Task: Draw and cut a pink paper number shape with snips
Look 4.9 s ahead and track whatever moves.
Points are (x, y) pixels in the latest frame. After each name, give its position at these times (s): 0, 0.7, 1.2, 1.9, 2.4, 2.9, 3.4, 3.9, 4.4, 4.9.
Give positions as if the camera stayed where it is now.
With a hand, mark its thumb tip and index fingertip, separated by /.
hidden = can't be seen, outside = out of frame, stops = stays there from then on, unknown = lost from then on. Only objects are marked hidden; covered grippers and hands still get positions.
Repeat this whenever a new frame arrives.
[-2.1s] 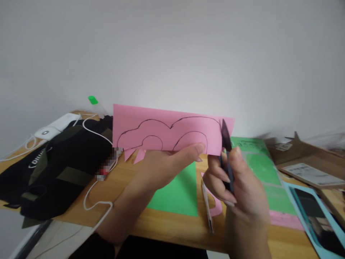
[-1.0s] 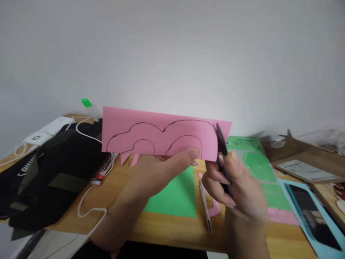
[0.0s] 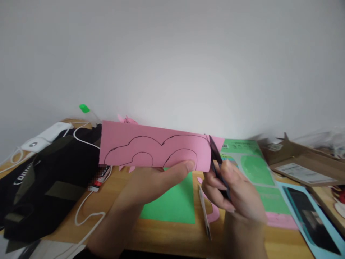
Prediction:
pink paper with drawn outline: (161, 148) (161, 149) (162, 149) (162, 148) (163, 147) (165, 135) (166, 133) (166, 130) (166, 126) (174, 126)
left hand: (188, 162)/(178, 160) (198, 155)/(195, 160) (200, 159)/(198, 163) (197, 157)/(196, 164) (197, 157)/(196, 166) (197, 153)/(195, 162) (196, 153)/(198, 162) (193, 151)/(198, 163) (192, 150)/(199, 161) (195, 155)/(195, 170)
right hand: (223, 158)/(222, 191) (229, 159)/(220, 193) (228, 161)/(224, 196) (228, 162)/(226, 197) (228, 162)/(226, 197) (229, 160)/(224, 197) (229, 158)/(223, 194) (226, 160)/(223, 195) (226, 159)/(223, 194) (230, 159)/(227, 193)

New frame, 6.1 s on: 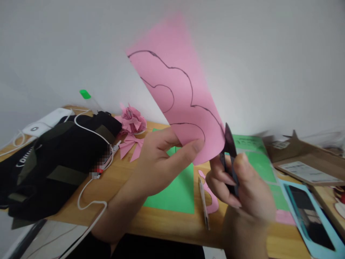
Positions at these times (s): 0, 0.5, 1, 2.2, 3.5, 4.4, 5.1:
pink paper with drawn outline: (187, 105) (183, 106) (184, 107) (185, 110) (185, 111) (192, 117) (193, 118)
black snips: (230, 155) (225, 160) stops
left hand: (205, 145)/(205, 155) (177, 115)/(175, 140) (180, 119)/(174, 143) (182, 120)/(174, 145) (181, 121)/(166, 150) (181, 129)/(161, 155) (181, 131)/(161, 156)
right hand: (240, 150)/(230, 186) (233, 158)/(230, 189) (232, 155)/(229, 188) (234, 154)/(232, 188) (229, 154)/(231, 187) stops

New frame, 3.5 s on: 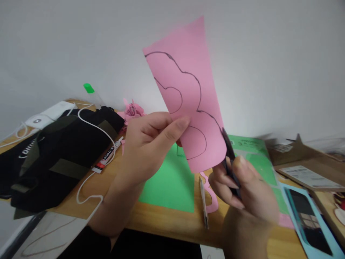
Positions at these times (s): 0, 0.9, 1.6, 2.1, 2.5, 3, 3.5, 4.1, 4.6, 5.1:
pink paper with drawn outline: (194, 108) (200, 115) (201, 116) (200, 116) (204, 120) (206, 123) (209, 125) (212, 127) (212, 127) (216, 132)
left hand: (189, 118)/(172, 147) (187, 127)/(166, 152) (188, 128)/(167, 153) (189, 128)/(167, 152) (194, 131)/(175, 154) (195, 134)/(179, 155) (196, 132)/(186, 154) (198, 131)/(200, 143) (198, 129)/(198, 145) (204, 139)/(198, 161)
right hand: (237, 154)/(236, 188) (237, 155)/(236, 189) (238, 155)/(238, 190) (236, 156)/(236, 189) (240, 155)/(238, 189) (238, 157)/(238, 191) (240, 161)/(240, 194) (240, 164)/(243, 196) (240, 163)/(244, 197) (243, 163)/(243, 197)

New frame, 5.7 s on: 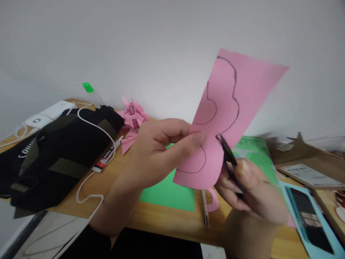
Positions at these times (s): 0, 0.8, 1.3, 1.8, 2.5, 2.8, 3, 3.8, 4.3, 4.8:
pink paper with drawn outline: (217, 129) (218, 132) (216, 133) (217, 133) (215, 136) (214, 139) (214, 139) (214, 138) stops
left hand: (209, 142)/(206, 154) (206, 139)/(203, 158) (206, 138)/(200, 158) (209, 142)/(198, 158) (204, 136)/(194, 161) (205, 137)/(197, 161) (204, 136)/(191, 162) (204, 135)/(194, 161) (202, 136)/(197, 161) (202, 135)/(204, 149)
right hand: (243, 161)/(245, 194) (244, 165)/(245, 192) (242, 164)/(245, 192) (243, 164)/(245, 193) (238, 167)/(245, 195) (240, 168)/(248, 199) (240, 171)/(249, 200) (237, 168)/(247, 198) (239, 168)/(247, 199) (237, 164)/(247, 196)

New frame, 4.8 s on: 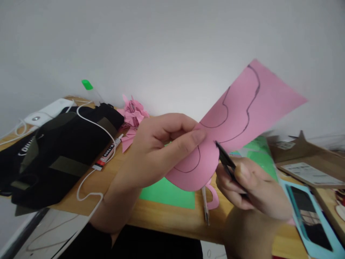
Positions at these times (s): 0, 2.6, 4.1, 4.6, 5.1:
pink paper with drawn outline: (217, 134) (226, 140) (224, 139) stops
black snips: (228, 165) (236, 160) (234, 158) stops
left hand: (204, 133)/(206, 148) (243, 149)/(210, 179) (242, 143)/(213, 180) (245, 146)/(212, 181) (242, 144)/(213, 179)
right hand: (240, 163)/(249, 195) (223, 160)/(225, 190) (233, 158)/(230, 189) (236, 160)/(215, 191) (236, 155)/(217, 189)

